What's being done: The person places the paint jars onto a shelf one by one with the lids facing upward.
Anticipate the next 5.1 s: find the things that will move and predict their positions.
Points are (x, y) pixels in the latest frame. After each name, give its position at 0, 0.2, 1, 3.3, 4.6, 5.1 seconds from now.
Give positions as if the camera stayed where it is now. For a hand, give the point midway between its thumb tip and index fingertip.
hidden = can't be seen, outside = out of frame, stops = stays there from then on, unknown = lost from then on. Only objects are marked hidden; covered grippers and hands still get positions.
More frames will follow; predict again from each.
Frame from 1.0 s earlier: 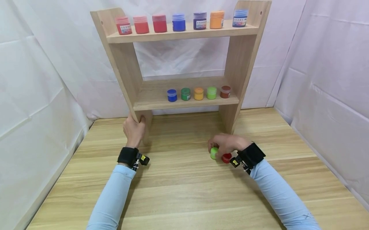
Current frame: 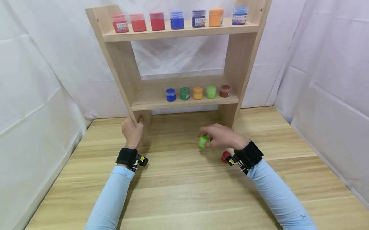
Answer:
small light green paint jar: (204, 141) (200, 139) (166, 106) (158, 95) stops
right hand: (202, 142) (198, 139) (163, 105) unknown

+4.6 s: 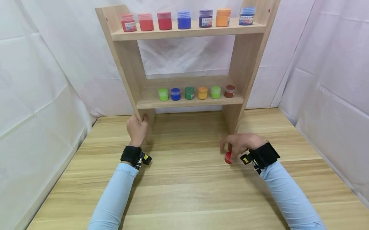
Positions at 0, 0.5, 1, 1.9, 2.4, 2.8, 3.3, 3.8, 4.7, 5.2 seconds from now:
small red paint jar: (229, 157) (226, 154) (220, 150) (213, 147) (211, 146) (210, 146) (206, 142) (186, 132) (154, 103) (150, 98)
right hand: (229, 158) (227, 158) (220, 154) (211, 149) (210, 149) (208, 149) (205, 144) (185, 133) (152, 103) (149, 98)

